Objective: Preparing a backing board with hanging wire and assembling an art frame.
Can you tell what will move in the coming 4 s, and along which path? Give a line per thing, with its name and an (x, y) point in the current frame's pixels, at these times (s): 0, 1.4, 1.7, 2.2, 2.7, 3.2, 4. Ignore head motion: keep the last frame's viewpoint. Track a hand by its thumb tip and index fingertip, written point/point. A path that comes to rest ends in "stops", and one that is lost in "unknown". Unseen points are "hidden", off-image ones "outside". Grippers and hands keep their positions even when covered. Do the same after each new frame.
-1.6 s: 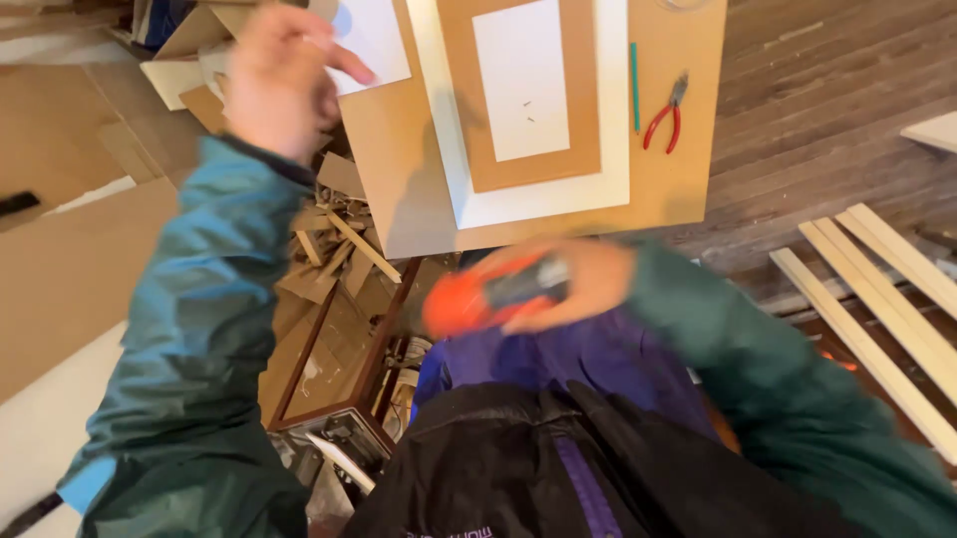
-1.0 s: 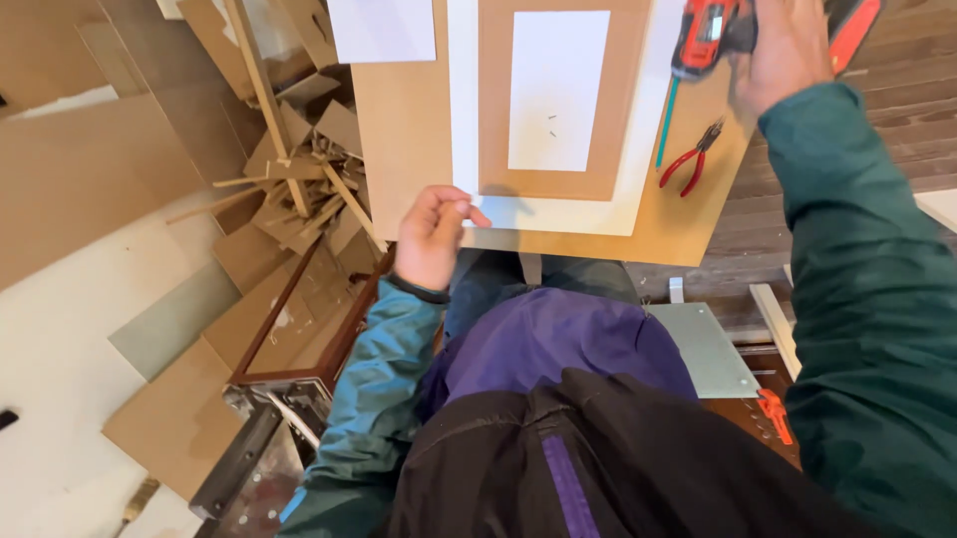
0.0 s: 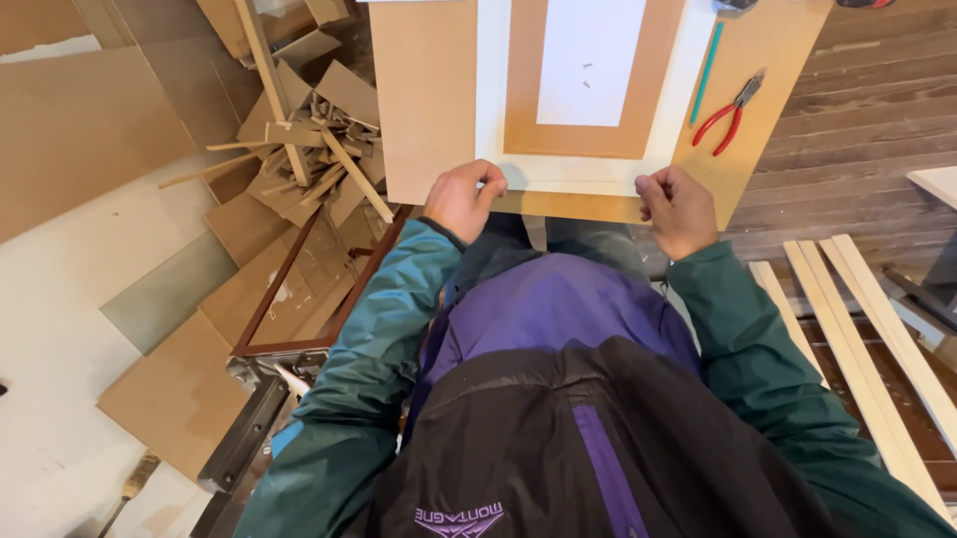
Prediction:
orange and black cordless drill: (740, 4) hidden (866, 5) hidden hidden hidden hidden
red-handled cutting pliers: (733, 109) (733, 109) (735, 113) (728, 118) (658, 181) (673, 189) (675, 127)
thin hanging wire: (571, 184) (428, 128) (426, 89) stops
left hand: (502, 181)/(497, 185) (451, 151)/(443, 157) (472, 153)/(467, 154) (512, 99)/(500, 100) (511, 118)/(500, 123) (516, 111)/(503, 112) (513, 101)/(502, 106)

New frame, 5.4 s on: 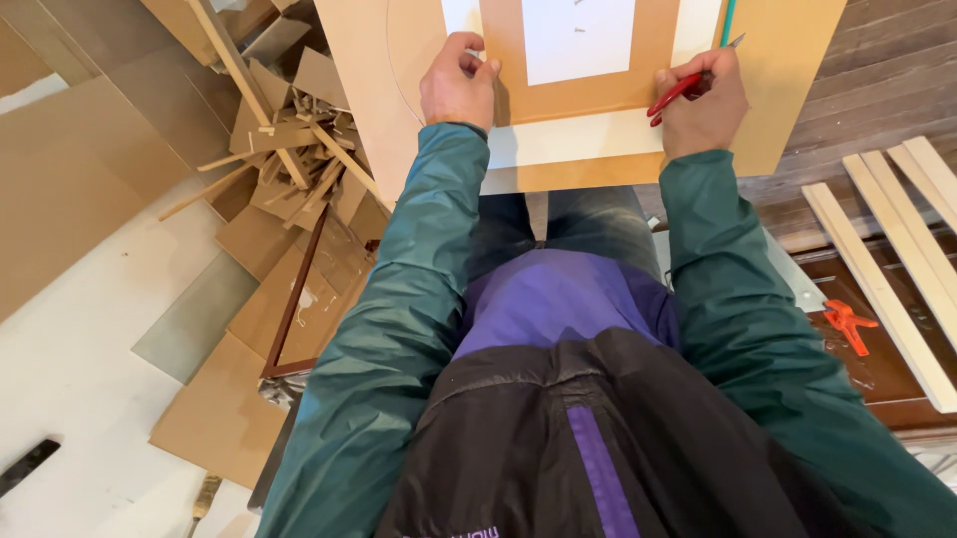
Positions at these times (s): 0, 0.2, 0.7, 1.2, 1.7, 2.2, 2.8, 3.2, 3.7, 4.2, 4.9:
red-handled cutting pliers: (691, 81) (690, 82) (687, 92) (683, 93) (681, 92) (744, 114) (525, 106) (516, 108) (510, 110) (491, 115) (480, 120)
left hand: (493, 64)/(479, 48) (493, 62)/(480, 47) (489, 75)/(477, 62) (495, 82)/(481, 85) (497, 77)/(484, 84) (495, 90)/(483, 91) (502, 104)/(486, 96) (496, 98)/(484, 96) (496, 99)/(484, 99) (498, 103)/(488, 103) (507, 104)/(496, 107)
right hand: (661, 71)/(687, 69) (660, 72)/(686, 71) (654, 77)/(682, 78) (657, 77)/(683, 78) (661, 75)/(686, 75) (725, 76)/(724, 84) (531, 92)/(528, 103) (513, 101)/(517, 103) (502, 101)/(510, 105) (495, 112)/(514, 103) (492, 116)/(501, 101)

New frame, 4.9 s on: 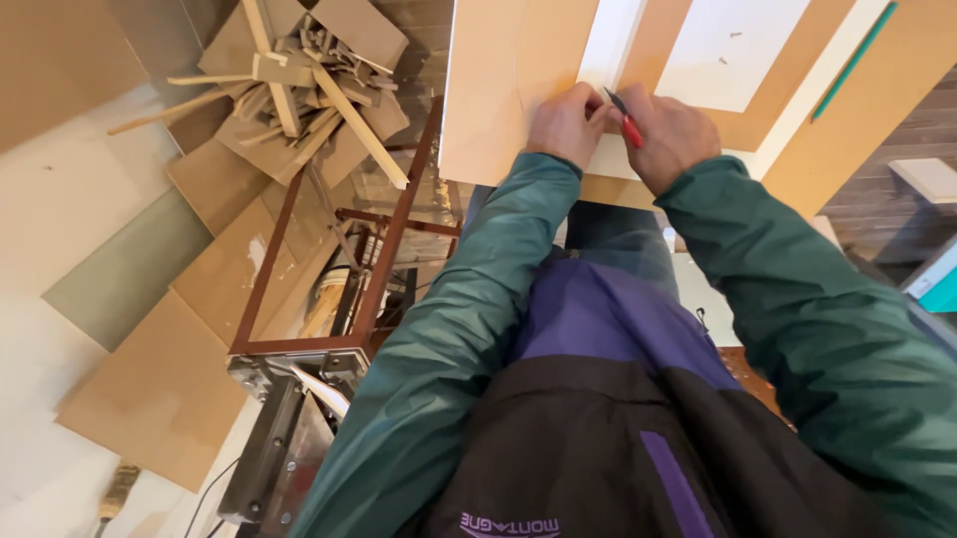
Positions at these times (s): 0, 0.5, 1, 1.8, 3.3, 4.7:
red-handled cutting pliers: (627, 121) (625, 124) (618, 110) (610, 106) (811, 180) (800, 140)
left hand: (611, 108)/(595, 107) (610, 120)/(614, 64) (599, 116)/(613, 62) (592, 119)/(610, 66) (607, 112)/(608, 59) (673, 210)/(709, 167)
right hand: (618, 118)/(632, 106) (620, 117)/(633, 111) (623, 115)/(626, 103) (614, 116)/(613, 102) (797, 159)/(801, 156) (780, 125)/(786, 129)

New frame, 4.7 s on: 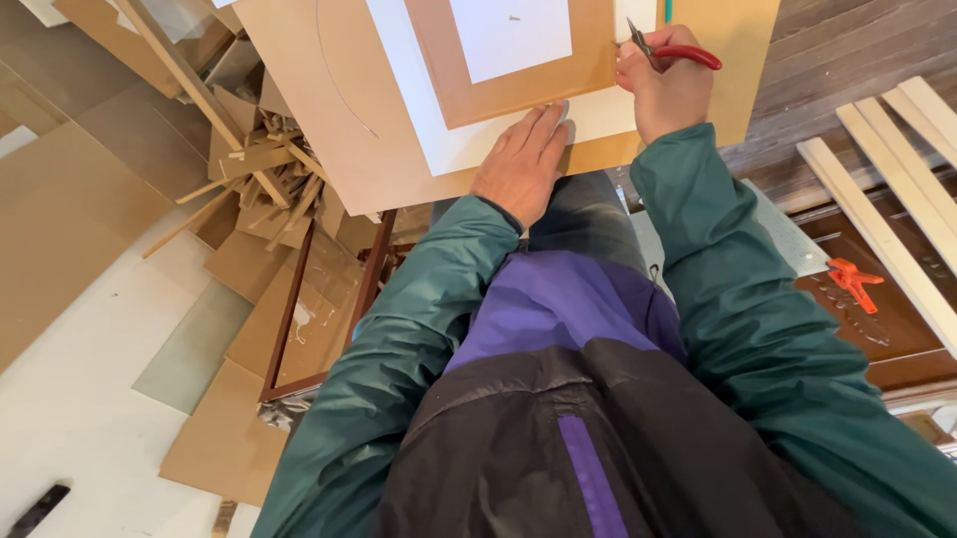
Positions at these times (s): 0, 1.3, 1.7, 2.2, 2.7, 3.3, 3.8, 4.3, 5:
red-handled cutting pliers: (661, 54) (656, 79) (625, 80) (629, 79) (631, 56) (635, 35) (634, 31) (688, 78) (696, 6)
left hand: (554, 176)/(563, 123) (617, 109)/(624, 116) (614, 95)/(620, 116) (438, 48)/(411, 34) (419, 36)/(409, 35) (424, 36)/(413, 34) (421, 36)/(413, 31) (415, 44)/(410, 43) (410, 87)/(405, 85)
right hand: (629, 48)/(642, 48) (643, 62)/(631, 77) (635, 104)/(632, 54) (632, 70)/(658, 50) (628, 61)/(652, 43) (633, 56)/(646, 43) (633, 55)/(659, 48) (704, 73)/(718, 47) (735, 31)/(738, 7)

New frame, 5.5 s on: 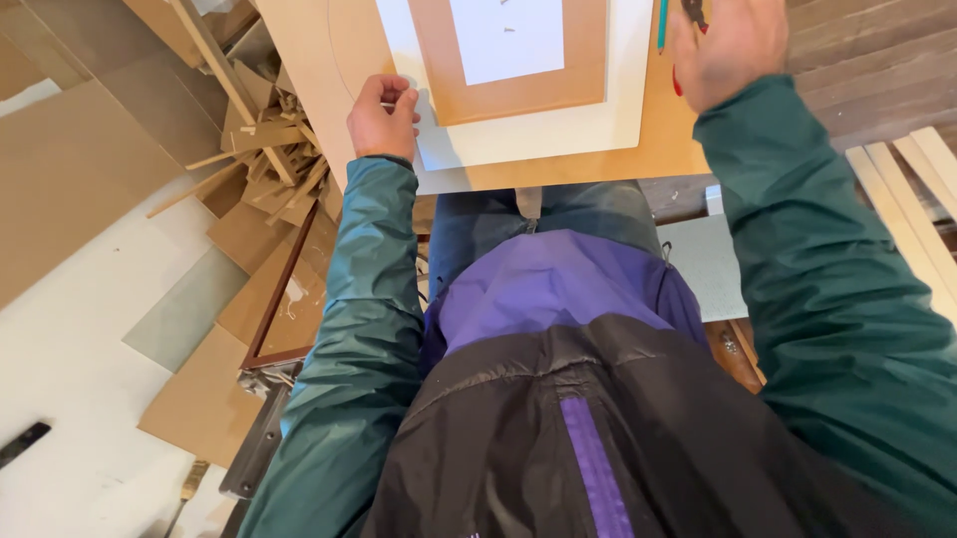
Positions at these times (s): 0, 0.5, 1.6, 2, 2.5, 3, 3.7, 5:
orange and black cordless drill: hidden hidden (468, 174) (468, 167) (457, 166) (456, 164) (458, 162) (616, 170)
left hand: (412, 94)/(406, 89) (419, 102)/(413, 98) (458, 92)/(432, 103) (451, 89)/(430, 106) (451, 89)/(428, 108) (441, 85)/(425, 109) (443, 85)/(427, 110) (543, 95)/(532, 36)
right hand: (682, 22)/outside outside (464, 202)/(472, 167) (470, 192)/(474, 152) (454, 198)/(472, 162) (455, 195)/(468, 164) (456, 198)/(468, 165) (598, 187)/(619, 161)

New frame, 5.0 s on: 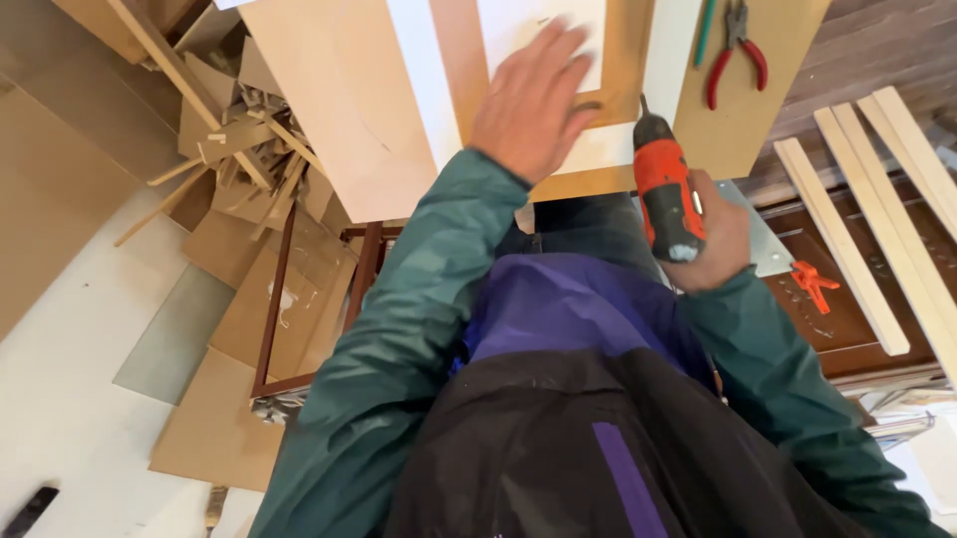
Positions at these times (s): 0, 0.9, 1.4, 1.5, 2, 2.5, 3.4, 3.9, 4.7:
orange and black cordless drill: (667, 191) (659, 174) (654, 171) (653, 170) (650, 172) (651, 169) outside hidden hidden
thin hanging wire: (345, 87) (345, 87) (345, 87) (345, 87) (345, 87) (345, 87) (345, 87) (361, 101) hidden
left hand: (590, 115)/(585, 57) (619, 89)/(648, 34) (616, 85)/(643, 44) (615, 82)/(644, 41) (614, 84)/(642, 44) (614, 82)/(642, 44) (498, 29)/(497, 18) (377, 131)/(367, 141) (378, 133)/(373, 142)
right hand: (648, 209)/(669, 182) (646, 191)/(668, 160) (637, 193)/(662, 167) (637, 193)/(659, 172) (626, 205)/(649, 170) (626, 203)/(663, 158) (820, 10)/outside unknown

